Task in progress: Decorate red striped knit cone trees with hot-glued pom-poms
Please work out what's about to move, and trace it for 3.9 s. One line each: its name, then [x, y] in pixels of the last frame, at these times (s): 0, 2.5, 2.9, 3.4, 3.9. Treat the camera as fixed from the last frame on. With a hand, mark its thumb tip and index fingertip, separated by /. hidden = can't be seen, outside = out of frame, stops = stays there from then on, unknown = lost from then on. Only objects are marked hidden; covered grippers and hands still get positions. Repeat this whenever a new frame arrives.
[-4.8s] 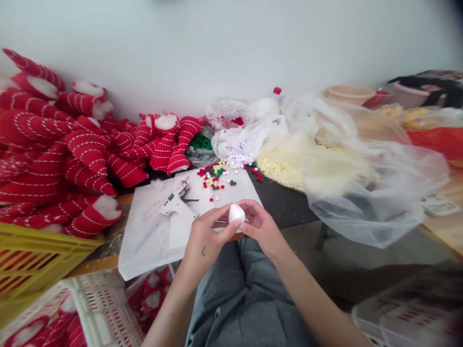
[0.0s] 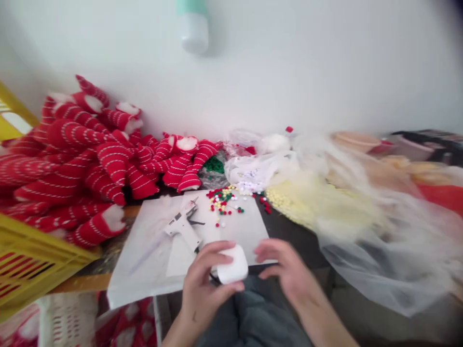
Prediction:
white earbud case: [232, 265] hidden outside outside hidden
left hand: [244, 285]/[232, 262] [238, 313]/[249, 314] unknown

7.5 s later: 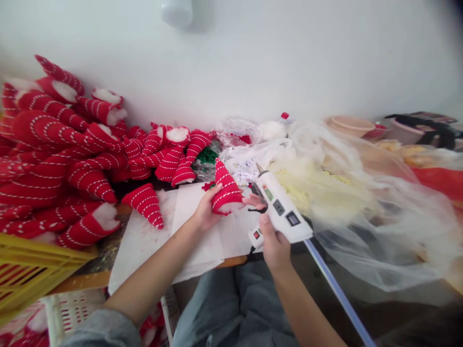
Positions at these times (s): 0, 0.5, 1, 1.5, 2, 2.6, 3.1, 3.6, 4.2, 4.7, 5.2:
white hot glue gun: [281, 211] [264, 228] [271, 244] [277, 259] [276, 257] [281, 245] [279, 245] [269, 246] [265, 243] [290, 239] [288, 237]
red striped knit cone: [226, 190] [229, 192] [230, 194] [233, 197] [233, 197] [234, 199] [235, 199] [235, 196] [235, 195] [232, 198] [232, 200]
left hand: [223, 184]/[234, 186] [227, 188]/[236, 186] [223, 184]/[238, 185] [228, 187]/[239, 190] [228, 188]/[238, 189] [232, 192]/[238, 187] [232, 192]/[238, 186] [230, 189]/[232, 182] [229, 188]/[233, 182] [224, 187]/[235, 187] [222, 188]/[235, 191]
right hand: [257, 215]/[251, 209] [245, 229]/[244, 210] unknown

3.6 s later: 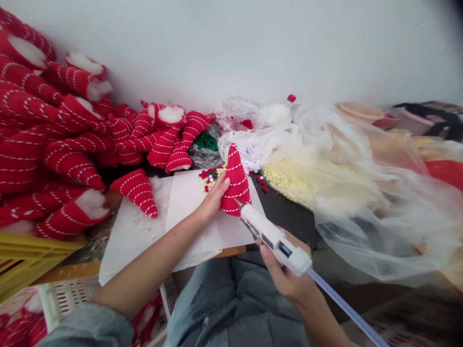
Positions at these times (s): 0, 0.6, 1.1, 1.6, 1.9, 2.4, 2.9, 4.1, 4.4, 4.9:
white hot glue gun: [273, 240] [269, 236] [299, 234] [295, 232] [293, 230] [293, 222] [291, 221] [271, 223] [292, 214] [281, 206]
left hand: [230, 177]/[231, 170] [229, 176]/[232, 169] [223, 175]/[235, 175] [221, 176]/[235, 179] [221, 175]/[235, 177] [226, 178]/[235, 175] [225, 176]/[235, 173] [225, 174]/[232, 173] [226, 177]/[234, 174] [228, 179]/[237, 174]
right hand: [263, 244]/[260, 246] [258, 240]/[258, 244] [282, 237]/[272, 237] unknown

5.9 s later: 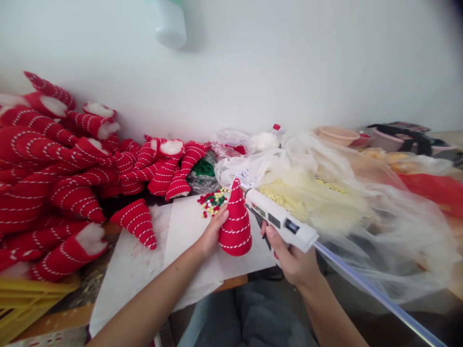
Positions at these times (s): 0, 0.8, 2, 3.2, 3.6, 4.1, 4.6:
white hot glue gun: [279, 221] [275, 226] [177, 249] stops
red striped knit cone: [236, 223] [183, 183] [164, 185] [197, 206] [198, 206] [199, 208] [184, 195]
small green pom-pom: hidden hidden hidden [200, 167] [198, 168] [198, 171] [174, 158]
left hand: [230, 209]/[238, 204] [167, 174]/[185, 165] [149, 178]/[166, 172] [189, 193]/[198, 187] [191, 195]/[199, 189] [194, 197]/[202, 191] [174, 186]/[188, 185]
right hand: [266, 226]/[261, 232] [276, 229]/[276, 226] [203, 234]/[205, 222] [203, 172]/[200, 169] [204, 168]/[197, 170] [201, 170]/[196, 172] [199, 201]/[201, 188]

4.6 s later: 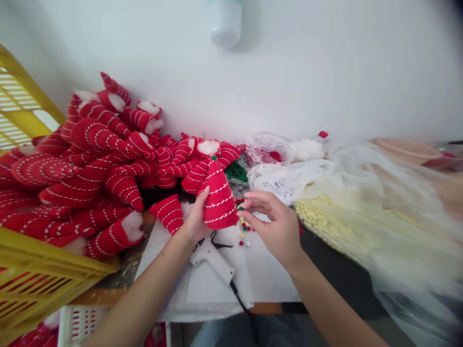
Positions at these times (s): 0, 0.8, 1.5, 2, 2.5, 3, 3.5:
red striped knit cone: [219, 198] [230, 210] [225, 203] [212, 192] [229, 202] [237, 208] [238, 210]
small green pom-pom: [214, 158] [232, 169] [224, 163] [204, 154] [239, 167] [247, 174] [250, 176]
small green pom-pom: [239, 207] [245, 200] [234, 194] [217, 180] hidden hidden hidden
small red pom-pom: hidden hidden hidden [247, 227] [252, 206] [247, 210] [247, 213]
left hand: [211, 186]/[223, 187] [225, 196]/[233, 192] [218, 190]/[224, 189] [202, 181]/[213, 184] [227, 194]/[226, 185] [236, 200]/[237, 191] [235, 201]/[235, 193]
right hand: [242, 209]/[246, 196] [245, 201]/[255, 186] [270, 192]/[263, 189] [250, 233]/[245, 230] [254, 207]/[250, 204] [252, 213]/[244, 206] [253, 212]/[244, 213]

